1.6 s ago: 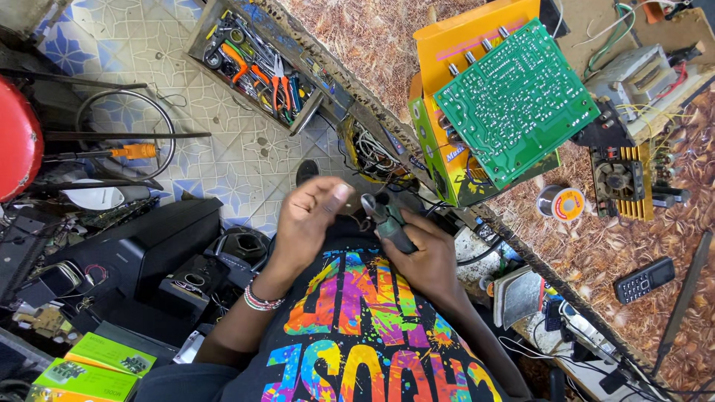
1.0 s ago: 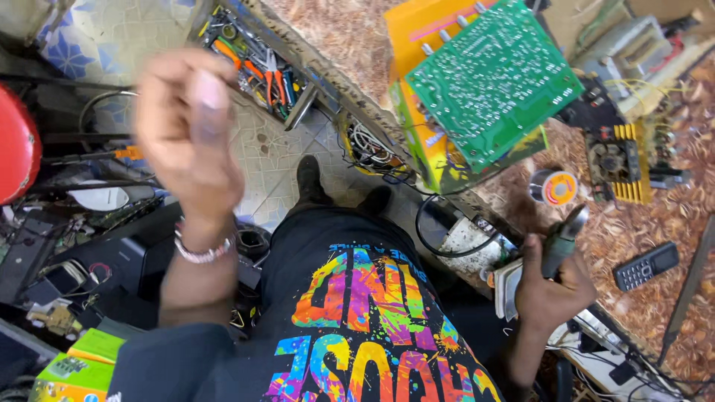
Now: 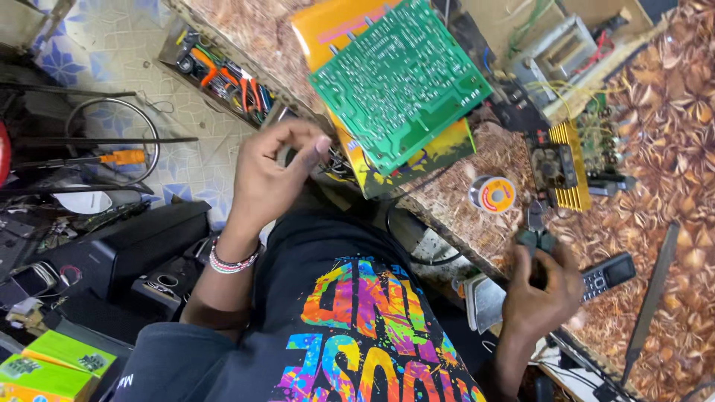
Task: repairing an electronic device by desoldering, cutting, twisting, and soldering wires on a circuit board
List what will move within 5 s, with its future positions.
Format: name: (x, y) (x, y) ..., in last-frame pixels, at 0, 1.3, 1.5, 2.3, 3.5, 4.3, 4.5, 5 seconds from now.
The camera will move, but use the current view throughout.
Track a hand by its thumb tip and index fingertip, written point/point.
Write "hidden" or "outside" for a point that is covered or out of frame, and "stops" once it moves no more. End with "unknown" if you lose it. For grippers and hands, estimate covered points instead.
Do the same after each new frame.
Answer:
thin circuit board lead wire: hidden (333, 132) (335, 135) (341, 148) (328, 134) (339, 132) (338, 128) (329, 136)
left hand: (319, 139)/(322, 142) (280, 99)/(292, 89) (324, 127)/(319, 92) (325, 136)/(322, 157) (314, 130)/(315, 126) (344, 145)/(343, 129) (342, 131)/(341, 134) (318, 152)/(313, 147)
right hand: (518, 248)/(536, 250) (412, 158)/(452, 137) (381, 168)/(454, 134) (374, 164)/(427, 132) stops

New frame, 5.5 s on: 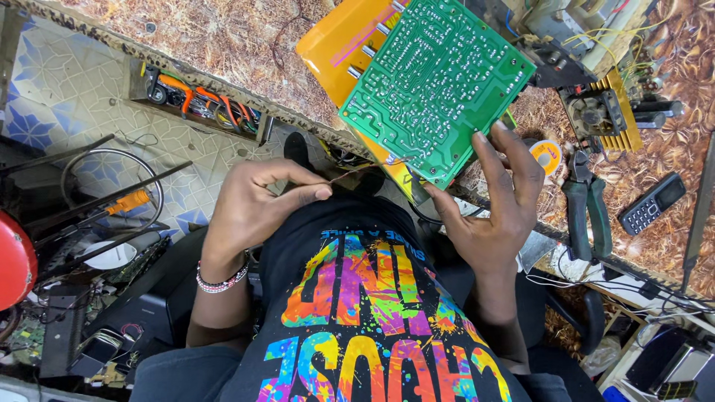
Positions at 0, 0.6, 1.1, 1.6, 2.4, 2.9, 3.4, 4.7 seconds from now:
loose thin red wire: (276, 42) (276, 42) (276, 42) (275, 49) (327, 242) (321, 251) (305, 216) (348, 223)
thin circuit board lead wire: (352, 172) (349, 163) (358, 158) (351, 175) stops
left hand: (328, 190)/(324, 188) (302, 144)/(306, 167) (305, 141)/(303, 156) (298, 61)/(257, 27) (314, 252)/(310, 240) (288, 236)/(320, 205) (363, 238)/(375, 254) (388, 250)/(399, 242)
right hand: (430, 181)/(478, 139) (431, 182)/(480, 139) (437, 189)/(481, 144) (508, 188)/(521, 167) (348, 239)/(336, 240) (341, 254)/(334, 253) (370, 272)/(381, 215) (398, 244)/(397, 234)

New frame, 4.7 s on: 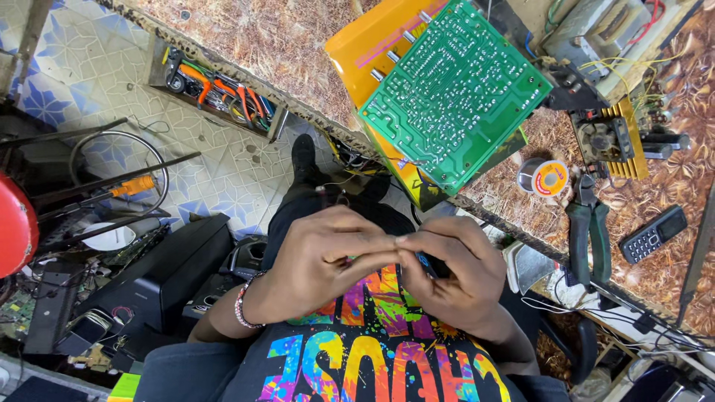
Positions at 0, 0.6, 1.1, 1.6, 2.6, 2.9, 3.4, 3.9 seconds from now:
loose thin red wire: (357, 218) (364, 217) (365, 216) (366, 212) (344, 208) (395, 236) (404, 238) (435, 246)
left hand: (393, 248)/(406, 240) (393, 248)/(408, 239) (395, 251)/(403, 244) (397, 263)/(397, 245) (398, 250)/(401, 245) (409, 254)/(419, 251) (417, 259)/(421, 264) (445, 262)/(451, 259)
right hand: (403, 243)/(404, 233) (407, 248)/(407, 241) (410, 248)/(406, 241) (410, 256)/(409, 245) (405, 245)/(404, 241) (421, 255)/(416, 251) (467, 269)/(446, 276) (454, 257)/(455, 253)

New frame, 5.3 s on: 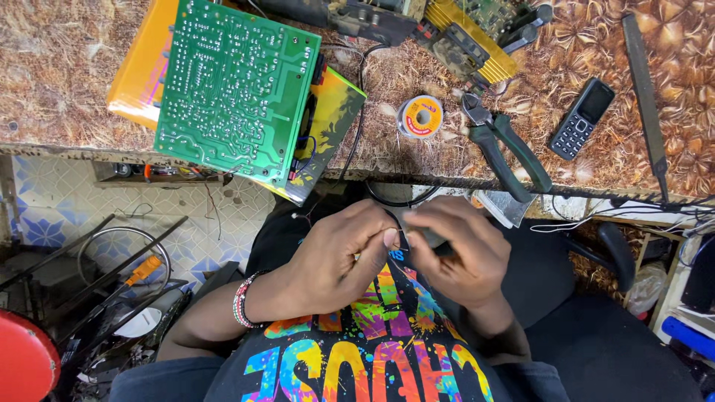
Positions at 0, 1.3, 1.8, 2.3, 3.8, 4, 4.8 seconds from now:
green-handled cutting pliers: (497, 143) (424, 227) (418, 236) (401, 240) (434, 200) (478, 157) (500, 145)
loose thin red wire: (397, 231) (369, 231) (371, 233) (361, 220) (363, 215) (372, 214) (413, 208)
left hand: (392, 230)/(399, 244) (360, 223)/(359, 253) (369, 222)/(361, 251) (356, 218)/(357, 252) (354, 209)/(360, 240) (352, 203)/(368, 234) (409, 214)/(407, 205)
right hand: (411, 228)/(415, 210) (404, 227)/(410, 225) (393, 233)/(401, 234) (379, 243)/(380, 250) (401, 210)/(399, 210) (454, 178)/(458, 174) outside

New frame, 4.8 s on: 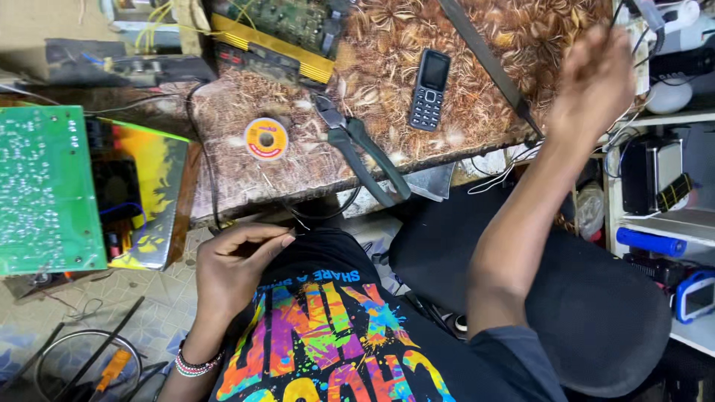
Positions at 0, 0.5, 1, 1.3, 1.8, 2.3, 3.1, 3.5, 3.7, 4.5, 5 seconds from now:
loose thin red wire: (293, 230) (302, 241) (312, 243) (309, 242) (309, 241) (308, 241) (307, 241) (305, 241) (305, 241) (304, 240) (282, 243)
soldering iron with clear handle: hidden hidden (423, 256) (409, 265) (403, 261) (403, 261) (404, 260) (403, 259) (404, 260) (413, 254) (412, 252)
left hand: (290, 238)/(285, 230) (299, 244)/(295, 245) (310, 248)/(304, 254) (309, 245)/(302, 250) (309, 244)/(305, 241) (308, 243)/(305, 241) (307, 243)/(304, 241) (306, 244)/(303, 241) (304, 244)/(301, 241) (301, 246)/(297, 244) (275, 252)/(276, 246)

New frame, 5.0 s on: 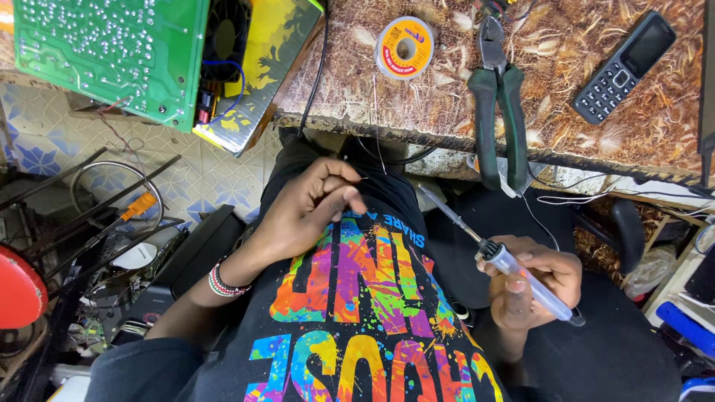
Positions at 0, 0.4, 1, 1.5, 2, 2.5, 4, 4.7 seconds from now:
loose thin red wire: (360, 181) (370, 188) (400, 229) (387, 187) (394, 201) stops
soldering iron with clear handle: (500, 258) (508, 253) (458, 221) (477, 216) (497, 239) (476, 280) (488, 270) (489, 269)
left hand: (350, 188)/(351, 181) (370, 205)/(369, 185) (395, 227)/(395, 198) (384, 191)/(386, 187) (392, 205)/(388, 203) stops
right hand: (512, 279)/(527, 263) (511, 285)/(526, 257) (402, 236)/(424, 242) (424, 234)/(439, 236) (500, 311)/(495, 253) (495, 310)/(488, 289) (524, 301)/(511, 276) (529, 299)/(514, 272)

